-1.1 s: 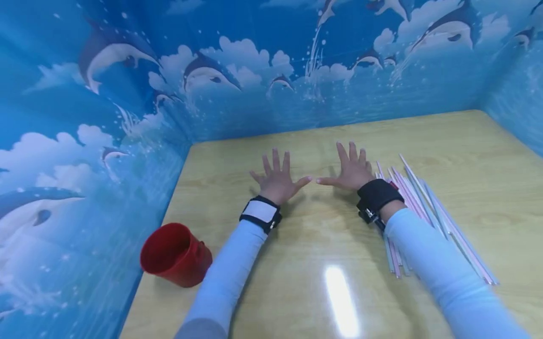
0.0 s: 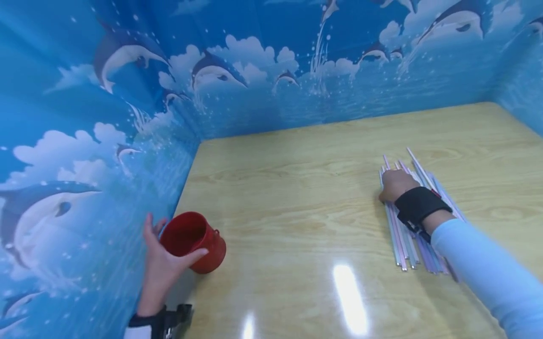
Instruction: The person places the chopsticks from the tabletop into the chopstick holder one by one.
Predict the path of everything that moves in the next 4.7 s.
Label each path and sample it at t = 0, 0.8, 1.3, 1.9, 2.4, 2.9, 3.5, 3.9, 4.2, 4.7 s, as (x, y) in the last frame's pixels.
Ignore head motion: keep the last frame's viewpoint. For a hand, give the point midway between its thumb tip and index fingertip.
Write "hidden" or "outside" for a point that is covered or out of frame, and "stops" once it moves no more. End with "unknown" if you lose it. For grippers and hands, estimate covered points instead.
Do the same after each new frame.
red chopstick holder: (193, 242) (263, 204) stops
pale green chopstick: hidden (365, 193) (271, 112) (262, 169) (257, 171) stops
pink chopstick: hidden hidden hidden hidden hidden hidden (333, 160) (262, 124) (258, 162) (272, 168)
left hand: (175, 227) (259, 192) stops
right hand: (386, 195) (356, 176) (277, 116) (263, 172) (321, 159) (383, 195) (327, 145) (265, 116) (257, 157) (272, 167)

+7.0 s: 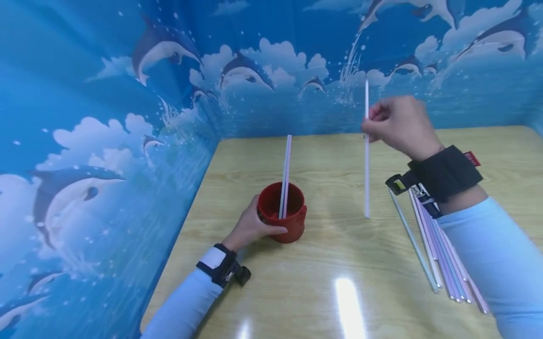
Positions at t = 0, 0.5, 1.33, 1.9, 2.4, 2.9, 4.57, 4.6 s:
pale pink chopstick: (367, 148) (282, 170) (304, 180) stops
pale green chopstick: (413, 241) (413, 241) (413, 241) (414, 250) (374, 166) (290, 140) (284, 177) (284, 177)
right hand: (363, 126) (280, 158) unknown

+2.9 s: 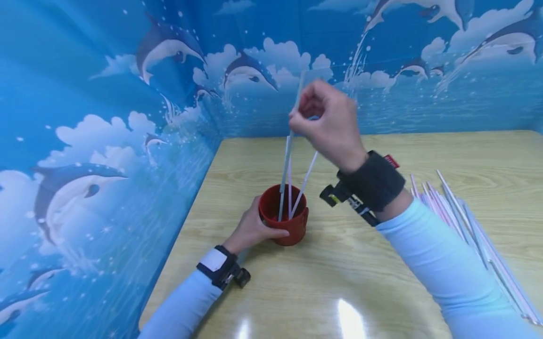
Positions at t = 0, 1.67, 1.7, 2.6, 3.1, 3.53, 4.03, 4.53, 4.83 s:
pale green chopstick: (291, 141) (285, 178) stops
pale pink chopstick: hidden hidden hidden hidden hidden (411, 245) (351, 88) (292, 183) (298, 182)
right hand: (296, 111) (416, 211) (416, 211) (409, 212) (409, 210) (393, 213) (342, 102) (293, 181) (327, 172)

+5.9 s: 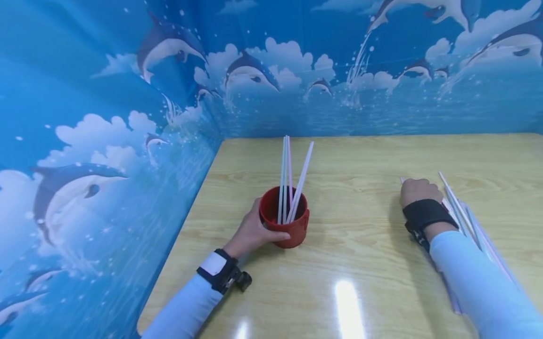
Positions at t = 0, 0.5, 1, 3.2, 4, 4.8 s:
pink chopstick: hidden (373, 196) (309, 150) (297, 183) hidden hidden
blue chopstick: hidden hidden hidden (447, 165) (276, 180) (272, 179)
right hand: (408, 195) (361, 178) (311, 146) (441, 175) (280, 199) unknown

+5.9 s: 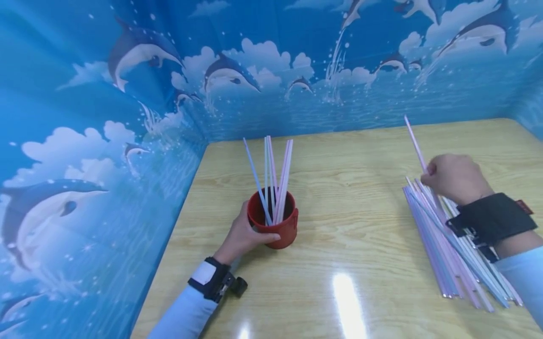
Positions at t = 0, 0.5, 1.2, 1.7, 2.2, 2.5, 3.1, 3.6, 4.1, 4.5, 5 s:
pink chopstick: (428, 176) (289, 136) (273, 181) (279, 176) (279, 176) (279, 176) (279, 176) hidden hidden hidden hidden
blue chopstick: hidden hidden hidden hidden hidden (418, 183) (283, 173) (285, 180) stops
purple chopstick: hidden hidden hidden hidden hidden hidden hidden hidden hidden (422, 242) (414, 220)
right hand: (423, 179) (284, 153) (272, 189) unknown

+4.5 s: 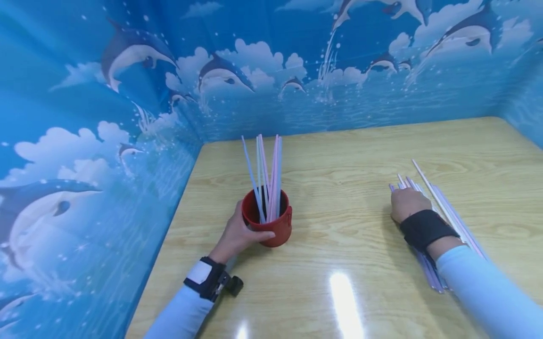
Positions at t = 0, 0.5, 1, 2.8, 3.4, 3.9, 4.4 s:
purple chopstick: (413, 237) (404, 215) (300, 118) hidden hidden hidden hidden
purple chopstick: hidden hidden hidden (320, 120) (281, 180) stops
right hand: (398, 206) (387, 183) (291, 131) (320, 120) (282, 177) unknown

